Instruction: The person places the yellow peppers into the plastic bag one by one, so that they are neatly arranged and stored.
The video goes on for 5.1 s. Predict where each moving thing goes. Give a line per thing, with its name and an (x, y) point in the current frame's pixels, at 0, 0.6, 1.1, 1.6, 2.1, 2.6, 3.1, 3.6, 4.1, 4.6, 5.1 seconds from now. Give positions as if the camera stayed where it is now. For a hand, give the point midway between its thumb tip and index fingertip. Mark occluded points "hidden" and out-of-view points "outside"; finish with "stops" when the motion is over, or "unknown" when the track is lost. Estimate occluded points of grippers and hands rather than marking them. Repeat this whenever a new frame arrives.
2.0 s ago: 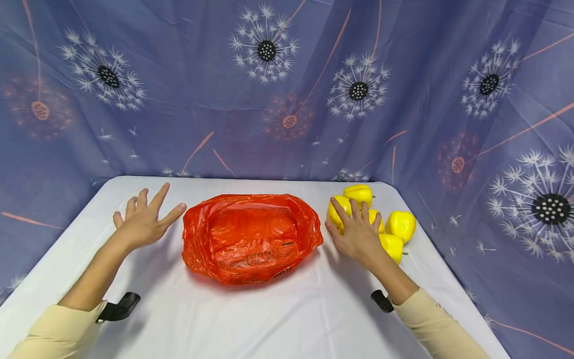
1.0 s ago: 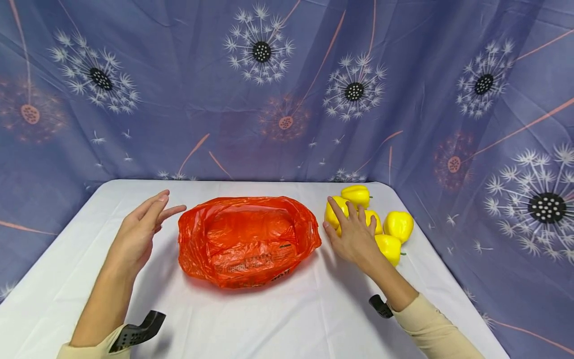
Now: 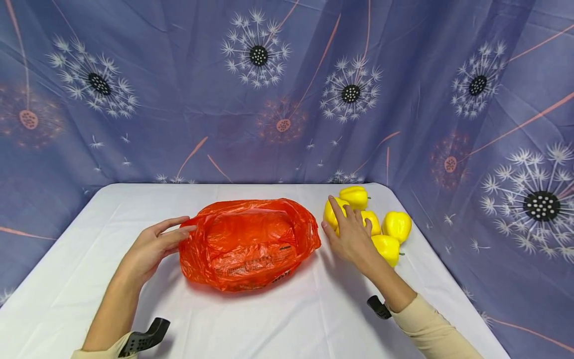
yellow bell pepper: (386, 250) (386, 250) (386, 250) (386, 250) (386, 250) (386, 250) (386, 250) (371, 250) stops
right hand: (328, 211) (325, 210) (330, 209) (343, 214) (361, 227) (368, 234) (373, 242) (375, 248) (374, 249) (373, 249) (381, 247)

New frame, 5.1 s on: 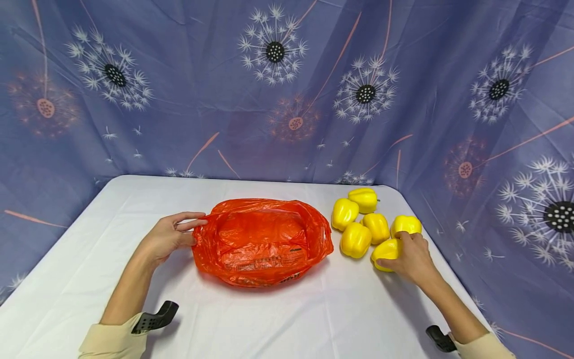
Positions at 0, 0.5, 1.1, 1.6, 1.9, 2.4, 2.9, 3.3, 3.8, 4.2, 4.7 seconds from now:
yellow bell pepper: (387, 255) (389, 254) (391, 250) (393, 235) (378, 223) (344, 212) (310, 211) (281, 219) (255, 223) (242, 225) (235, 226)
right hand: (391, 251) (387, 253) (391, 250) (391, 234) (378, 221) (349, 209) (316, 210) (284, 219) (255, 225) (242, 227) (234, 227)

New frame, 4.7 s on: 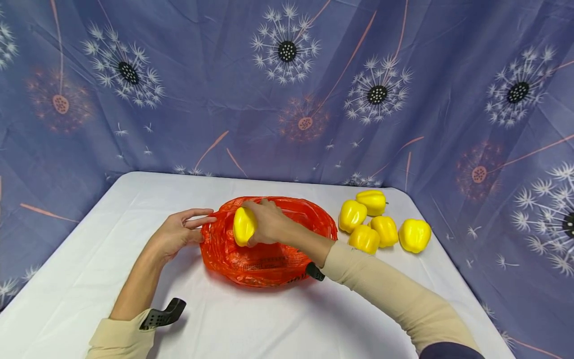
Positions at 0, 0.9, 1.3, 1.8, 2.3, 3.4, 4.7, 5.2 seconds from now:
right hand: (242, 226) (242, 225) (243, 225) (242, 224) (245, 224) (245, 223) (299, 214) (335, 212)

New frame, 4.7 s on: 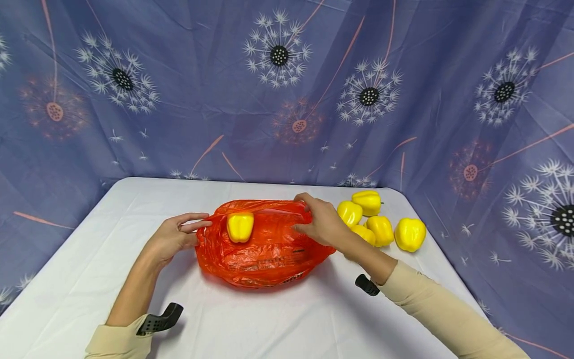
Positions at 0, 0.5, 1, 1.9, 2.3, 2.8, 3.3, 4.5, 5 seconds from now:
yellow bell pepper: (362, 238) (362, 238) (362, 238) (358, 242) (358, 243) (357, 243) (358, 243) (344, 210) (310, 210)
right hand: (294, 215) (329, 213) (353, 221) (358, 239) (358, 240) (357, 241) (358, 241) (341, 206) (308, 208)

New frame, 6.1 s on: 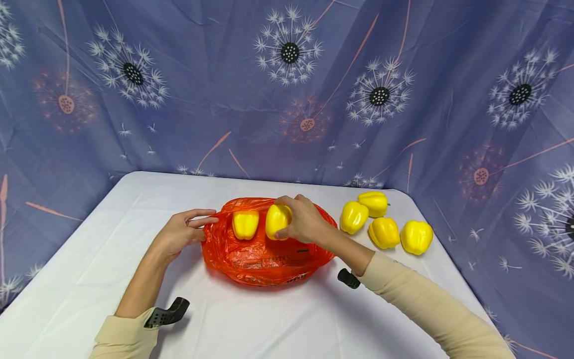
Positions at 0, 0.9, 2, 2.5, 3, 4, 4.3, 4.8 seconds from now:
right hand: (274, 222) (267, 227) (269, 226) (269, 226) (269, 226) (306, 212) (326, 208) (351, 207)

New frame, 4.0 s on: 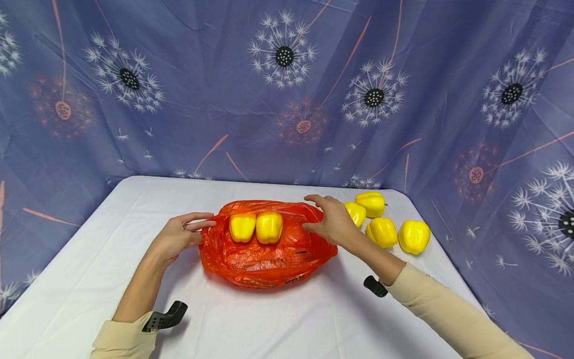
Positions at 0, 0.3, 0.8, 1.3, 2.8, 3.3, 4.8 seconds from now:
right hand: (303, 213) (322, 209) (348, 207) (352, 213) (350, 216) (350, 216) (351, 209)

